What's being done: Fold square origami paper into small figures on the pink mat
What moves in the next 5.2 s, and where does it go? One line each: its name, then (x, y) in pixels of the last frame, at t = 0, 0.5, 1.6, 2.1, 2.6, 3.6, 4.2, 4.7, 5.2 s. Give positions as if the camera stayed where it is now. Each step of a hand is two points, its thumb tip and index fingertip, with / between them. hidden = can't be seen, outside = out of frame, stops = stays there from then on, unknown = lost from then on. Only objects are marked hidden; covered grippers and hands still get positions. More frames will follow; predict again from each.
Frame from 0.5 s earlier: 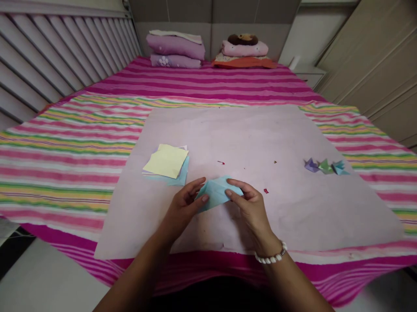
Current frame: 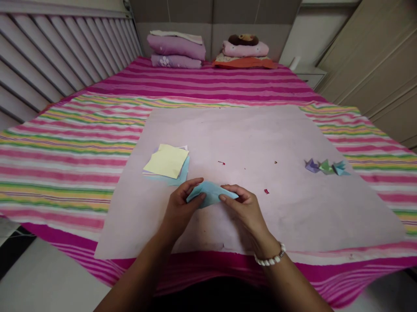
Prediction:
light blue folded origami paper: (211, 193) (215, 190) (217, 191) (205, 198) (207, 199) (211, 197) (211, 193) (219, 188) (233, 193)
left hand: (207, 194)/(202, 180) (199, 187)/(202, 180) (212, 199)/(206, 181) (202, 186)/(202, 197) unknown
right hand: (220, 196)/(222, 188) (223, 190)/(223, 190) (217, 196)/(224, 177) (221, 190)/(215, 195) (214, 196)/(215, 186) (219, 192)/(219, 184) (215, 198)/(214, 186) (219, 194)/(221, 195) (219, 198)/(219, 195)

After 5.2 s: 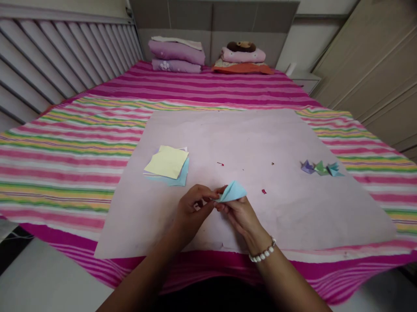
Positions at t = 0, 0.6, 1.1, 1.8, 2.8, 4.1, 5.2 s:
light blue folded origami paper: (232, 192) (227, 191) (220, 195) (220, 194) (222, 204) (208, 201) (218, 201)
left hand: (216, 201)/(219, 199) (206, 189)/(207, 178) (211, 196)/(215, 188) (214, 199)/(209, 185) (211, 201)/(216, 193) (205, 194)/(205, 192) (208, 199)/(206, 186)
right hand: (218, 197)/(218, 194) (231, 191)/(229, 192) (232, 194)/(221, 195) (223, 194)/(225, 179) (221, 200)/(225, 202) (216, 207)/(217, 201) (213, 200)/(217, 196)

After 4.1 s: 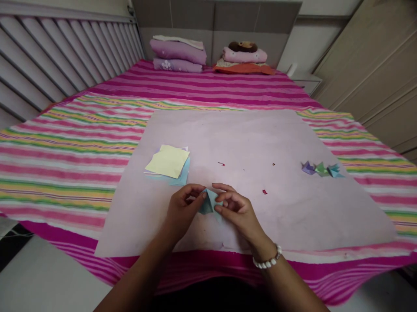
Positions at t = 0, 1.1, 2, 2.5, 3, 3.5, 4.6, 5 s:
light blue folded origami paper: (210, 201) (219, 201) (210, 196) (212, 197) (210, 199) (214, 198) (216, 193) (214, 190)
left hand: (207, 194)/(206, 192) (210, 198)/(208, 185) (205, 191)/(204, 186) (206, 191)/(205, 190) (207, 195)/(204, 185) (209, 196)/(205, 183) (209, 197)/(210, 182) (211, 197)/(210, 195)
right hand: (218, 207)/(218, 201) (215, 200)/(218, 196) (219, 204)/(219, 192) (215, 207)/(216, 191) (215, 202)/(215, 194) (227, 188)/(221, 194) (223, 191)/(223, 183) (224, 192)/(221, 182)

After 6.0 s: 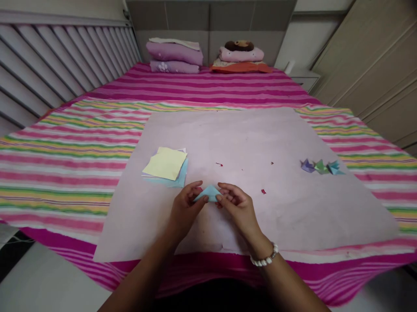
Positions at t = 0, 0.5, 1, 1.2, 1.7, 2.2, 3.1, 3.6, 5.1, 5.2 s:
light blue folded origami paper: (209, 193) (212, 194) (217, 196) (221, 195) (223, 195) (221, 192) (215, 192) (212, 195) (213, 187) (213, 188)
left hand: (209, 196)/(204, 184) (212, 194)/(210, 195) (220, 198)/(213, 204) (222, 200)/(216, 209) (220, 200)/(205, 209) (216, 195)/(208, 207) (208, 193)/(206, 188) (206, 196)/(205, 195) (197, 183)/(202, 181) (205, 187)/(198, 177)
right hand: (217, 197)/(218, 185) (217, 197)/(219, 187) (221, 194)/(224, 197) (224, 193)/(227, 196) (230, 194)/(230, 199) (231, 191)/(230, 198) (225, 190)/(223, 187) (223, 193)/(221, 187) (219, 192)/(220, 193) (217, 193)/(220, 193)

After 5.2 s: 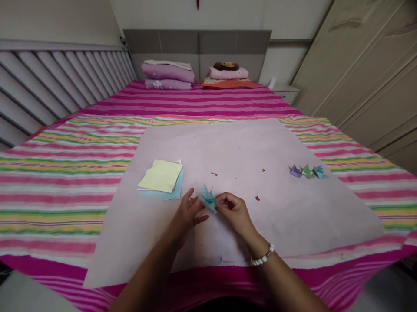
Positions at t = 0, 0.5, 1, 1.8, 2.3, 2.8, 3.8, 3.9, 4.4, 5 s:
left hand: (201, 197)/(194, 188) (208, 207)/(199, 187) (208, 205)/(200, 189) (210, 202)/(208, 200) (209, 202)/(206, 195) (207, 199)/(206, 204) (208, 198)/(211, 205) (208, 198)/(212, 204) (205, 196)/(201, 208) (202, 197)/(203, 205)
right hand: (213, 203)/(215, 203) (220, 192)/(222, 198) (219, 192)/(219, 191) (213, 197)/(214, 195) (216, 201)/(218, 198) (209, 206)/(210, 196) (219, 195)/(217, 194) (219, 194)/(217, 194) (214, 201)/(214, 193) (217, 197)/(218, 191)

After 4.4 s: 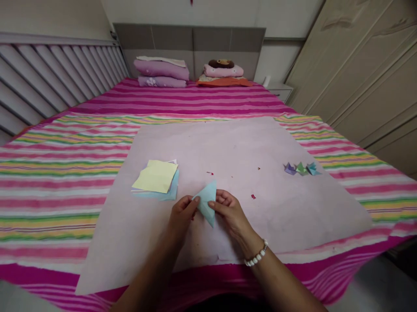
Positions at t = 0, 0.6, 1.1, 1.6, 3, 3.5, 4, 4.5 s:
light blue folded origami paper: (207, 202) (207, 200) (207, 200) (207, 200) (207, 216) (204, 214) (204, 208) (200, 204)
left hand: (200, 197)/(197, 208) (198, 197)/(199, 205) (200, 202)/(196, 190) (198, 202)/(189, 184) (195, 200)/(199, 204) (196, 201)/(196, 205) (196, 200)/(196, 198) (194, 198)/(189, 202)
right hand: (210, 202)/(210, 193) (213, 197)/(214, 191) (212, 198)/(215, 194) (211, 198)/(211, 196) (208, 206)/(202, 204) (206, 209)/(202, 196) (212, 202)/(208, 191) (212, 201)/(210, 190)

